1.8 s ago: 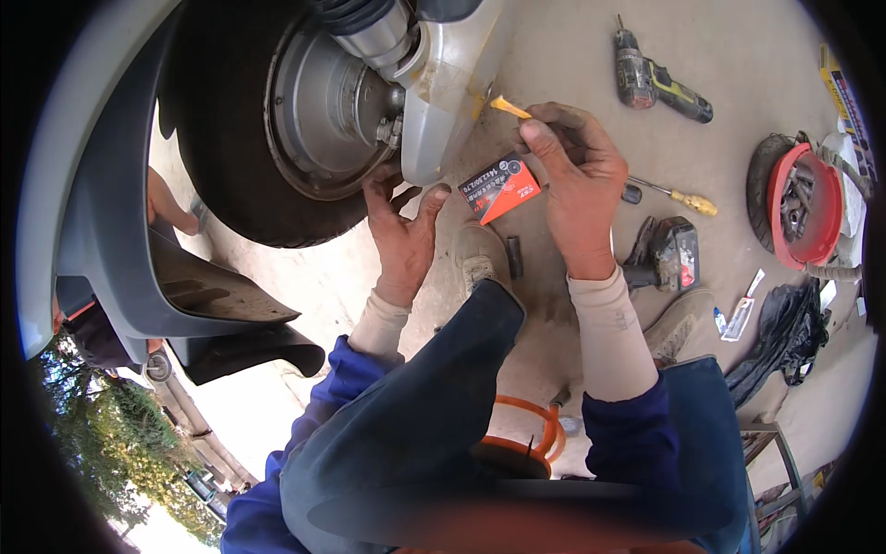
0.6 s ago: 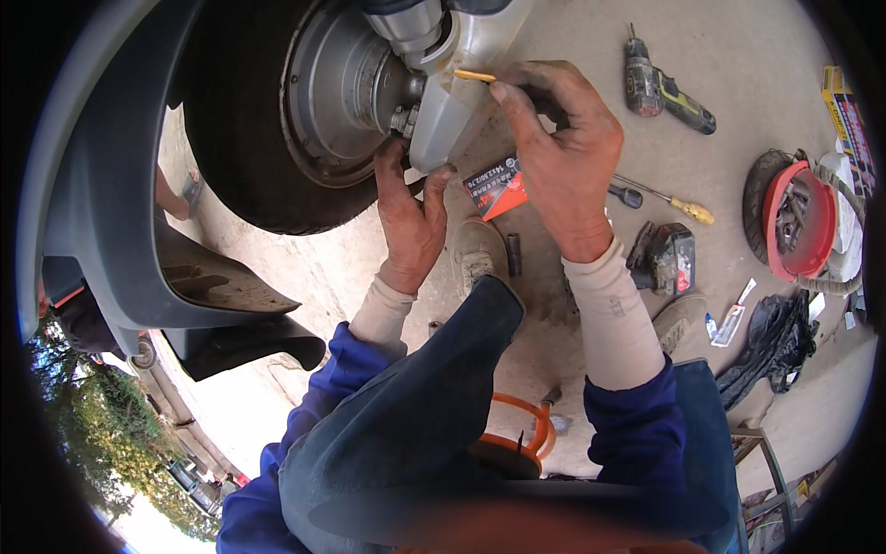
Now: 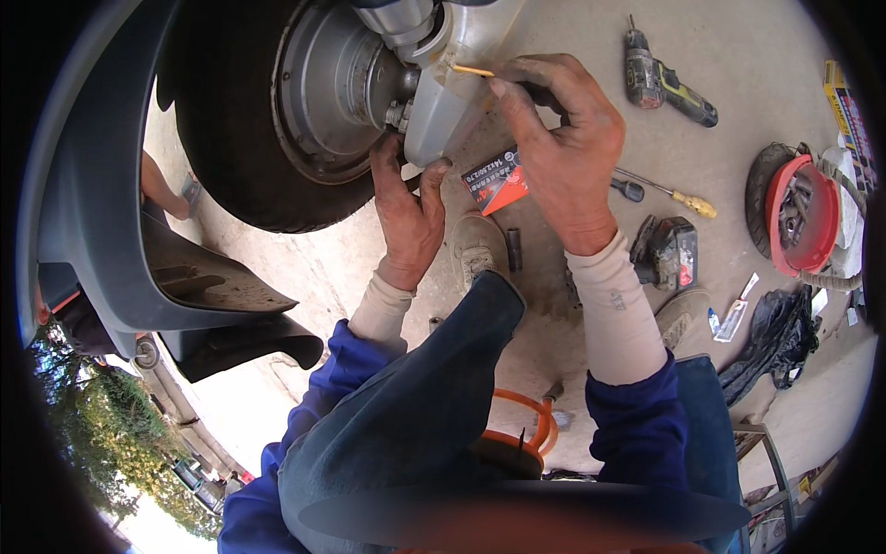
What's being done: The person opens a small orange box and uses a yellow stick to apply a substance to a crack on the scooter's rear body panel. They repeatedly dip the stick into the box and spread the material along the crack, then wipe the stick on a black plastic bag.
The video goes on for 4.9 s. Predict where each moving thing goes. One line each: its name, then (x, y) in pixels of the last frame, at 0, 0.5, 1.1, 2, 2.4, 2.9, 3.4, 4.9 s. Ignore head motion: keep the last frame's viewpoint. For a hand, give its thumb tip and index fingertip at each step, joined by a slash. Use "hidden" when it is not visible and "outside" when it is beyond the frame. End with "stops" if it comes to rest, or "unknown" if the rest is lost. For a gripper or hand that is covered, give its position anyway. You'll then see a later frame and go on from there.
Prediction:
small yellow spatula stick: (475, 71) (469, 71) (492, 77) (497, 85) (496, 91) (497, 90) (500, 91) (520, 150)
right hand: (504, 83)/(507, 70) (503, 84)/(504, 71) (518, 92)/(522, 80) (515, 104)/(524, 98) (512, 113)/(521, 107) (510, 111)/(520, 108) (513, 109)/(523, 105) (531, 161)/(537, 154)

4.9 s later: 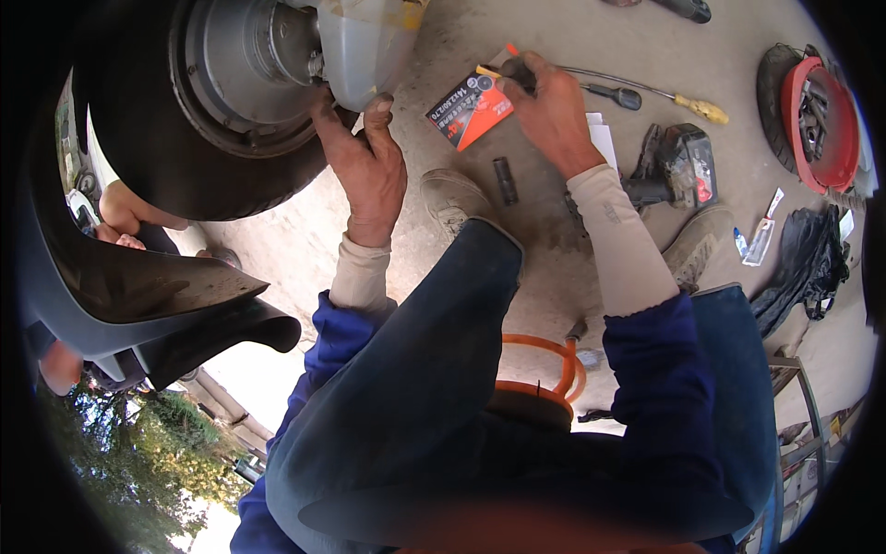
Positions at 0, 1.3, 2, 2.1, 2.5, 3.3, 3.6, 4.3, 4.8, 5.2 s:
small yellow spatula stick: (489, 72) (493, 139) (483, 67) (463, 44) (437, 15) (430, 10) (433, 10) stops
left hand: (382, 97)/(336, 81) (390, 96)/(334, 80) (377, 98)/(325, 83) stops
right hand: (503, 82)/(510, 74) (504, 142)/(511, 131) (498, 84)/(499, 73) (481, 59)/(484, 49) (451, 31)/(453, 23) (448, 22)/(452, 22) (449, 27)/(453, 27) (456, 29)/(464, 34) (467, 22)/(461, 27) (461, 1)/(447, 12)

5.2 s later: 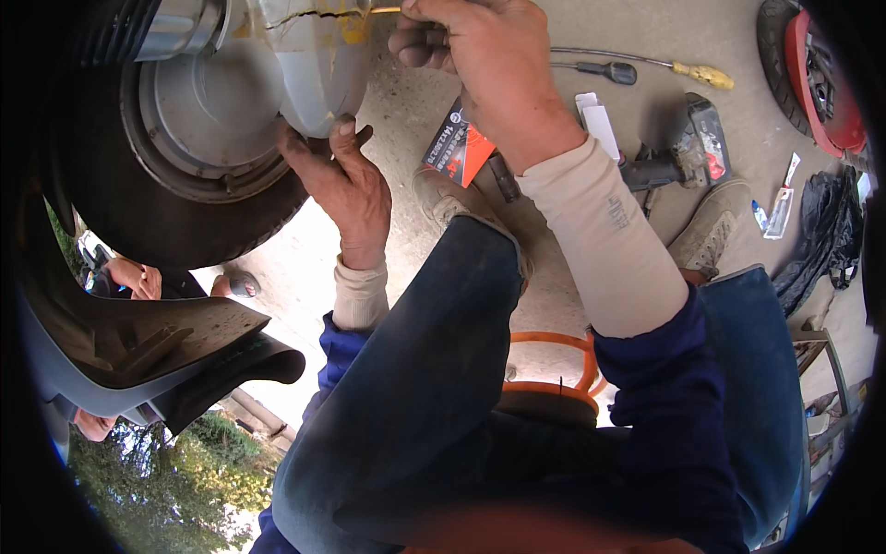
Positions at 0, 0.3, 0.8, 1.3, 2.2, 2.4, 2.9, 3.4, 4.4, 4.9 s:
small yellow spatula stick: (386, 10) (390, 13) (477, 96) (487, 129) (477, 139) (466, 139) (467, 141) (462, 91) (362, 13) (361, 9)
left hand: (341, 116)/(292, 109) (341, 115)/(293, 109) (348, 113)/(300, 104) (358, 115)/(307, 104) (480, 175)/(435, 131) (479, 176)/(434, 132) (476, 174)/(434, 130) (403, 143)/(313, 134) (360, 123)/(303, 113) (363, 121)/(306, 113)
right hand: outside/(398, 14) outside/(402, 14) (495, 101)/(495, 95) (501, 139)/(500, 123) (493, 147)/(494, 131) (482, 145)/(484, 134) (481, 153)/(482, 139) (477, 109)/(476, 88) (395, 8)/(402, 1) outside

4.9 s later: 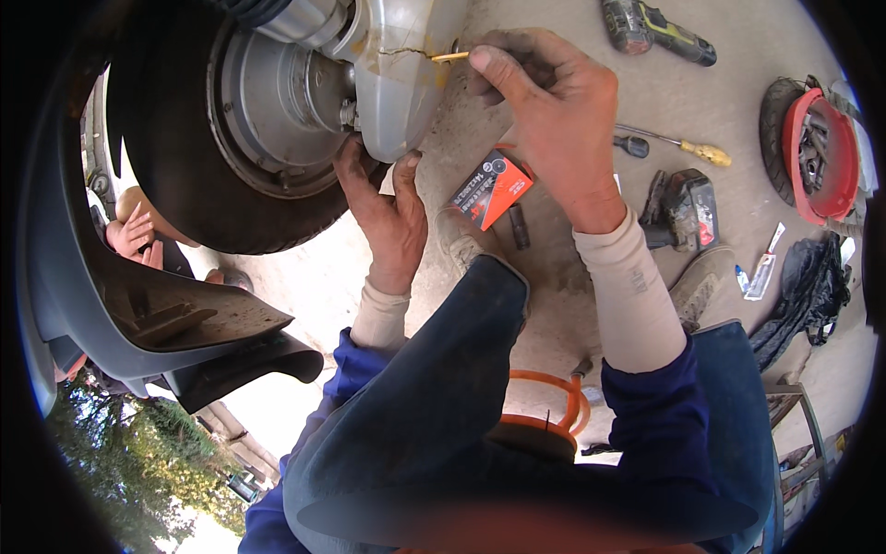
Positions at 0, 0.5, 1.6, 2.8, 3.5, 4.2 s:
small yellow spatula stick: (450, 57) (440, 50) (464, 50) (461, 53) (485, 68) (472, 62)
left hand: (413, 153)/(360, 132) (411, 153)/(360, 133) (409, 153)/(358, 130) (406, 150)/(353, 129) (408, 155)/(360, 132) (409, 149)/(394, 137)
right hand: (476, 57)/(477, 49) (470, 42)/(473, 34) (484, 42)/(479, 37) (483, 37)/(477, 36) (511, 64)/(503, 63) (497, 59)/(491, 61)

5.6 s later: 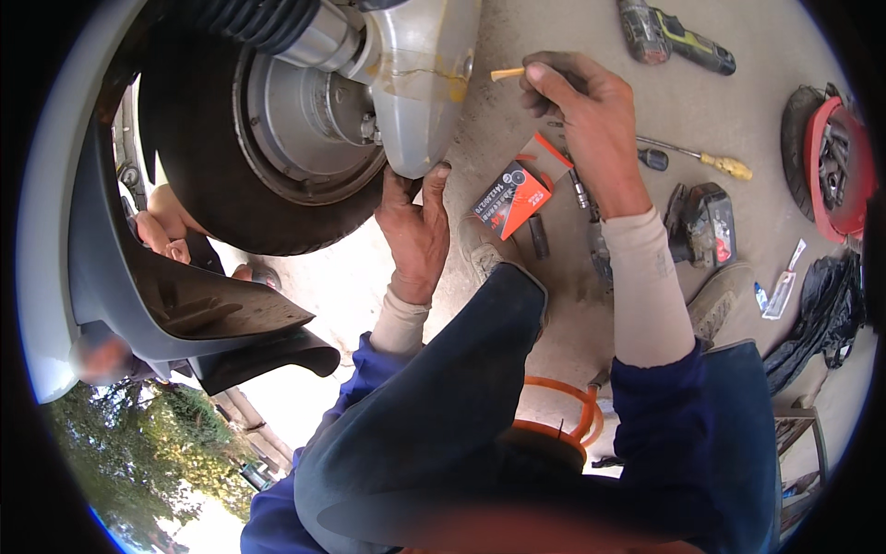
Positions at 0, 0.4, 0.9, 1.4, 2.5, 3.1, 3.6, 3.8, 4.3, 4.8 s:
small yellow spatula stick: (508, 73) (468, 72) (534, 105) (566, 192) (526, 199) (526, 196) (536, 174) (536, 137) (458, 88) (437, 83)
small orange and black box: (511, 199) (511, 199) (511, 199) (516, 195) (515, 197) (516, 198) (515, 182) (498, 189) (488, 184) (483, 188)
left hand: (445, 165)/(421, 153) (446, 167)/(420, 154) (450, 167)/(424, 156) (519, 231)/(482, 178) (515, 227)/(490, 176) (516, 227)/(493, 179) (521, 218)/(488, 164) (509, 211)/(466, 163) (486, 209)/(454, 175) (491, 209)/(456, 176)
right hand: (531, 65)/(525, 68) (495, 59)/(488, 66) (558, 112)/(554, 103) (579, 202)/(580, 190) (538, 209)/(542, 201) (535, 205)/(542, 196) (547, 183)/(541, 174) (550, 148)/(545, 140) (477, 108)/(482, 96) (457, 103)/(465, 89)

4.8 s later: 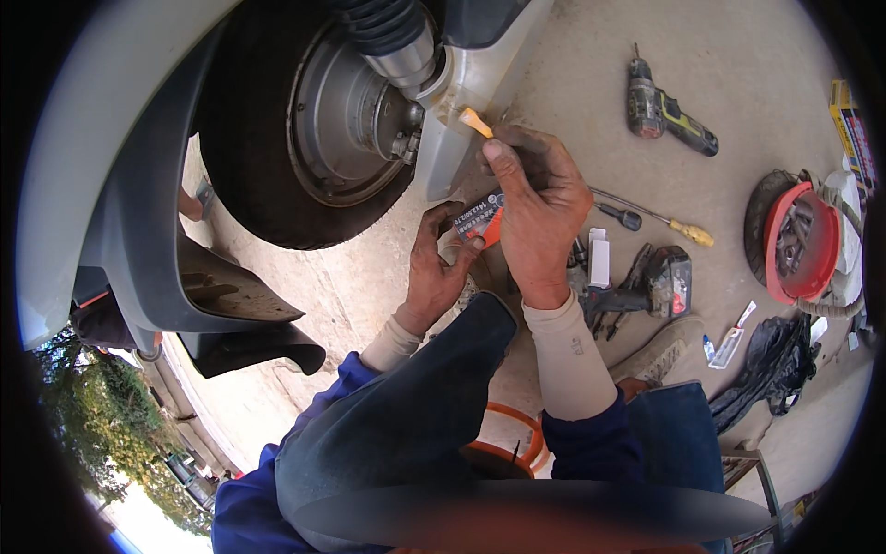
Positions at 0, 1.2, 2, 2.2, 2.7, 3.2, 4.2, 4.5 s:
small yellow spatula stick: (476, 123) (465, 128) (478, 132) (478, 134) (483, 138) (484, 140) stops
small orange and black box: (478, 222) (460, 231) (460, 228) (457, 235) (451, 242) stops
left hand: (479, 242)/(452, 205) (467, 242)/(452, 210) (458, 252)/(451, 209) (461, 251)/(451, 209) (465, 247)/(452, 209) stops
right hand: (490, 145)/(497, 135) (468, 156)/(462, 148) (483, 157)/(473, 154) (485, 160)/(475, 156) (492, 161)/(481, 161) (495, 161)/(480, 164) (502, 160)/(487, 161) (501, 161)/(488, 162)

